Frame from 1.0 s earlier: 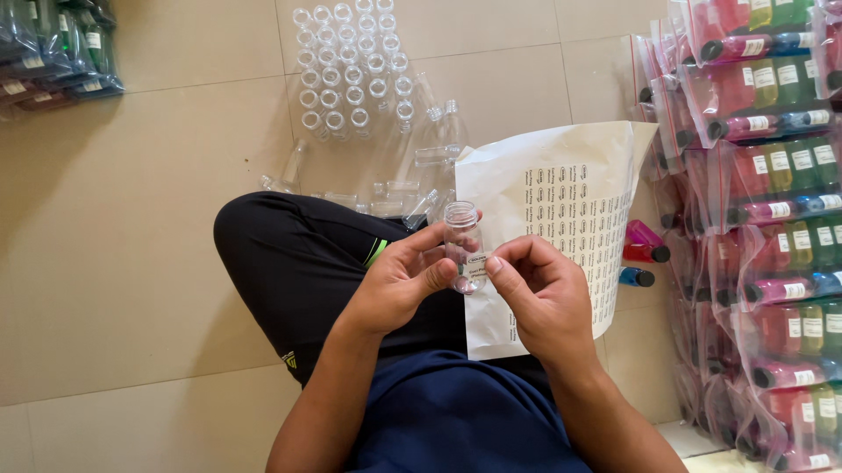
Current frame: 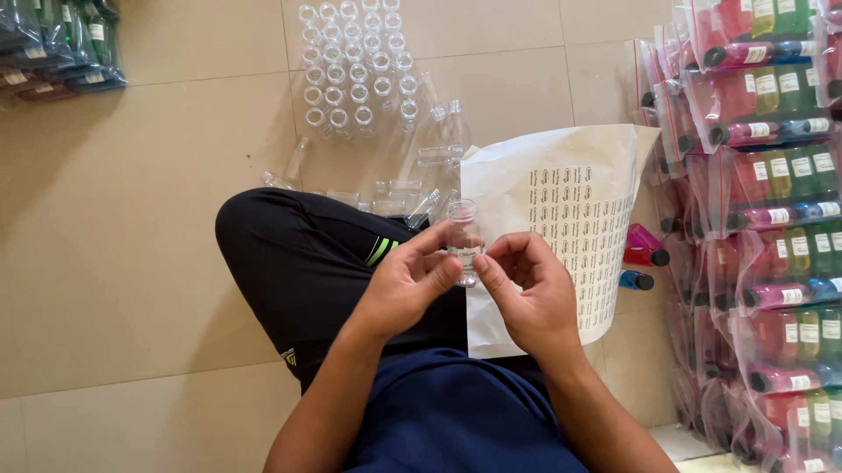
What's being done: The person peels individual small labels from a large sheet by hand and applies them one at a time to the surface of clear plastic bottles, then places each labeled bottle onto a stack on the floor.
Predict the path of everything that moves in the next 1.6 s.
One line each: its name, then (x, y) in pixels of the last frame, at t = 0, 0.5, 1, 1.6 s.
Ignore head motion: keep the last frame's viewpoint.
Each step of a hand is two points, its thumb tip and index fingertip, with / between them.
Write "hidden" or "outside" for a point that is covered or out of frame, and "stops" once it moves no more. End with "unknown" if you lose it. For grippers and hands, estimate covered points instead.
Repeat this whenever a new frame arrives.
clear plastic bottle: (463, 243) (471, 250) (403, 187) hidden
left hand: (461, 263)/(465, 221) (467, 283)/(471, 226) (419, 191)/(412, 166) (391, 120)/(389, 103)
right hand: (480, 258)/(491, 254) (465, 265)/(478, 230) (481, 255)/(491, 223) (556, 244)/(557, 229)

